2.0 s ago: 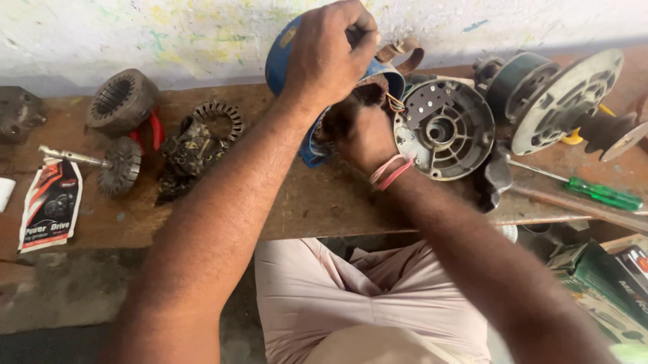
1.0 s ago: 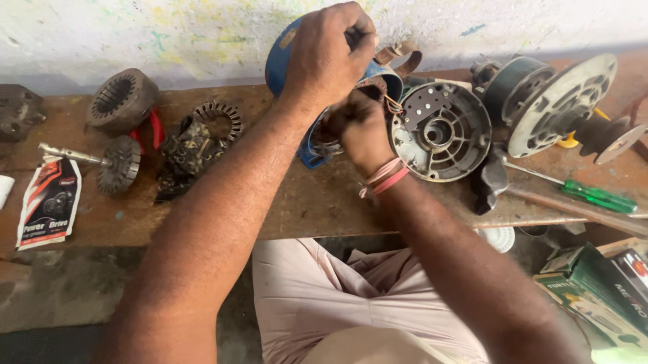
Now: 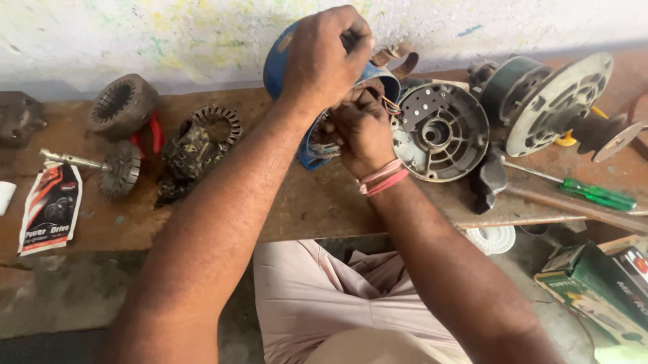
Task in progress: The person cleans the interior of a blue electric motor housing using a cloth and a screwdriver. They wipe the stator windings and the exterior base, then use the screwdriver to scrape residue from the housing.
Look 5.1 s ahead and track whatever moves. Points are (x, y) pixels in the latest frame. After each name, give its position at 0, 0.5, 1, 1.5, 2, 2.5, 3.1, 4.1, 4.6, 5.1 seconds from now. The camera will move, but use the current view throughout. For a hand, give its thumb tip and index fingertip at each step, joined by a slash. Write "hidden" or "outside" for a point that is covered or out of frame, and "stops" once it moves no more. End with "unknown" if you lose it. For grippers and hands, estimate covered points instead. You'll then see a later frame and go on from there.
green-handled screwdriver: (572, 186) (572, 186) (572, 186) (572, 186) (572, 186) (572, 186) (638, 208) (400, 208) (362, 150) (356, 145)
left hand: (371, 36)/(365, 38) (369, 37)/(363, 39) (368, 38)/(362, 39) (371, 36)/(366, 37) (366, 32)/(364, 37) (364, 33)/(361, 38) (339, 101)/(337, 98) (322, 64)/(320, 49) (370, 54)/(365, 56) (371, 52)/(363, 52)
right hand: (330, 115)/(331, 108) (330, 107)/(328, 108) (326, 111)/(325, 112) (341, 130)/(344, 126) (305, 232)/(305, 218) (595, 197)/(595, 180) (589, 227)/(585, 209) (411, 213)/(410, 194) (380, 161)/(377, 149) (367, 153)/(361, 140)

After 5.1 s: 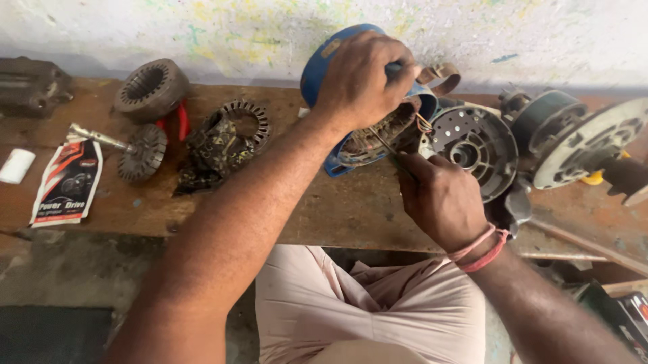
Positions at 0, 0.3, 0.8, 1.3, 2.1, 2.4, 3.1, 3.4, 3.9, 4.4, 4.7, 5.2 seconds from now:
green-handled screwdriver: (399, 160) (404, 165) (422, 164) (399, 151) (405, 159) (408, 161) (413, 161) (411, 160) (429, 217) (398, 215) (402, 211) (397, 218)
left hand: (414, 65)/(406, 64) (410, 65)/(403, 64) (409, 65)/(402, 65) (411, 64)/(404, 65) (407, 64)/(401, 64) (408, 63)/(402, 63) (407, 64)/(403, 64) (407, 63)/(401, 62) (405, 63)/(402, 63) (389, 224)/(396, 184) (396, 236)/(401, 183) (397, 239)/(394, 182)
right hand: (399, 166)/(394, 152) (401, 173)/(397, 158) (423, 173)/(423, 160) (401, 167)/(396, 151) (402, 165)/(393, 150) (410, 170)/(406, 162) (414, 175)/(409, 164) (411, 169)/(396, 148) (433, 221)/(432, 204) (405, 219)/(401, 202) (407, 216)/(406, 203) (403, 216)/(400, 201)

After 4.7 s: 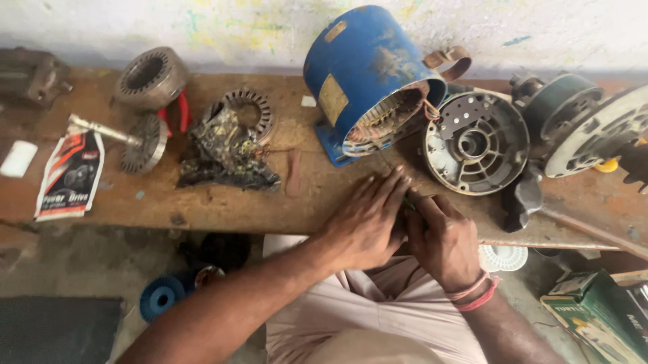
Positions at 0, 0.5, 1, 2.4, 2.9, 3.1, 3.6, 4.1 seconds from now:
green-handled screwdriver: (408, 201) (402, 207) (422, 197) outside (636, 197) stops
dark patterned cloth rag: (225, 152) (225, 152) (225, 152) (225, 152) (238, 156) (241, 166) (242, 166) (214, 147)
brown and green sandpaper strip: (294, 173) (294, 173) (294, 173) (301, 167) (317, 187) (326, 189) (395, 172) hidden
left hand: (400, 227)/(405, 173) (401, 230)/(398, 172) (400, 226)/(399, 171) (291, 174)/(283, 169) (317, 194)/(310, 188) (317, 189)/(319, 180) (305, 187)/(297, 167) (344, 86)/(341, 80)
right hand: (411, 207)/(410, 193) (408, 207)/(404, 191) (431, 213)/(432, 195) (636, 203)/(639, 186) (614, 208)/(639, 202) (441, 237)/(448, 206) (379, 176)/(385, 172) (378, 162)/(376, 146)

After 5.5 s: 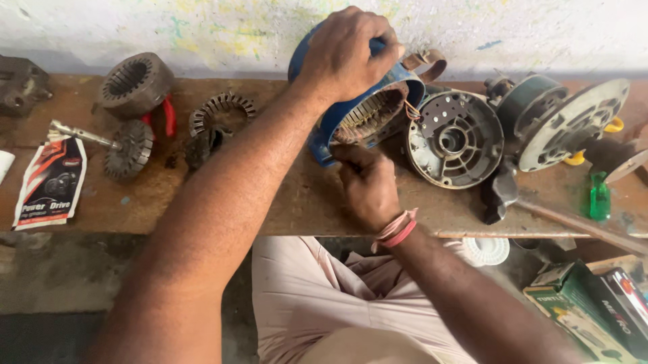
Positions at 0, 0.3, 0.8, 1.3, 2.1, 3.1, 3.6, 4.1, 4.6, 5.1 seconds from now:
brown and green sandpaper strip: hidden hidden hidden hidden hidden hidden hidden hidden (336, 125) (384, 183)
left hand: (398, 47)/(387, 47) (395, 50)/(385, 49) (394, 47)/(385, 47) (394, 45)/(385, 45) (394, 43)/(385, 40) (392, 43)/(384, 41) (392, 45)/(382, 45) (392, 45)/(383, 42) (393, 44)/(384, 42) (304, 156)/(291, 146)
right hand: (347, 168)/(339, 155) (371, 158)/(362, 146) (367, 165)/(366, 165) (358, 167)/(348, 154) (356, 163)/(348, 150) (348, 162)/(342, 152) (345, 157)/(336, 143) (345, 158)/(338, 150) (346, 163)/(338, 150) (394, 210)/(381, 188)

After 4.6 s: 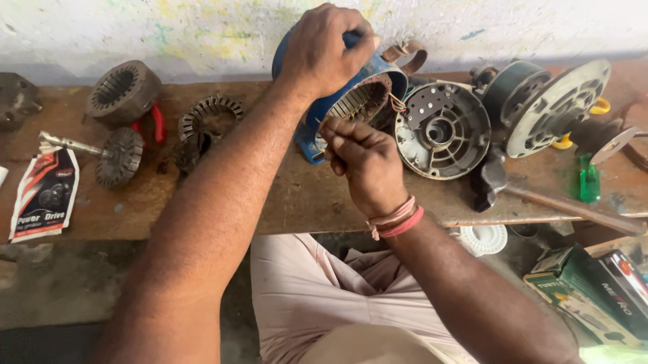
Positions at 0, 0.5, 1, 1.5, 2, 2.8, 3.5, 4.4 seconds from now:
dark patterned cloth rag: (192, 153) (192, 153) (256, 176) (346, 149) (351, 139) (344, 143) (323, 202) (323, 181)
brown and green sandpaper strip: (323, 123) (372, 178) (362, 182) hidden hidden hidden (395, 192) (395, 192)
left hand: (372, 42)/(364, 41) (292, 153)/(279, 145) (249, 168)/(256, 147) (325, 91)/(327, 74) (372, 66)/(371, 47) (369, 68)/(368, 51) (316, 206)/(308, 186) (324, 181)/(326, 175)
right hand: (334, 159)/(325, 147) (381, 202)/(367, 181) (371, 202)/(367, 177) (346, 153)/(346, 149) (352, 150)/(354, 147) (345, 159)/(340, 145) (357, 201)/(339, 195) (321, 72)/(322, 35)

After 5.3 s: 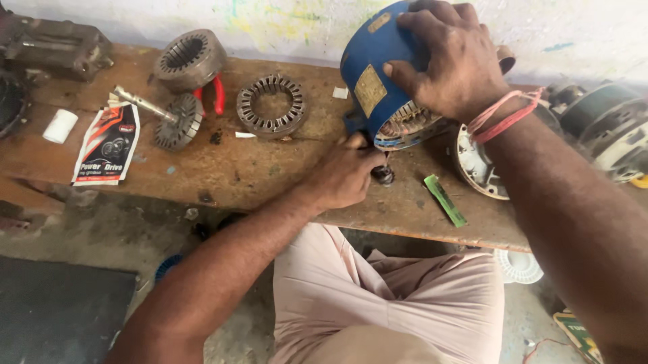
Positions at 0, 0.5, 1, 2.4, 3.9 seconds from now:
dark patterned cloth rag: (380, 169) (345, 133) (352, 124) (364, 150) (375, 159)
left hand: (367, 177)/(385, 164) (346, 142)/(347, 121) (355, 139)/(359, 110) (361, 169)/(354, 160) (356, 168)/(357, 148)

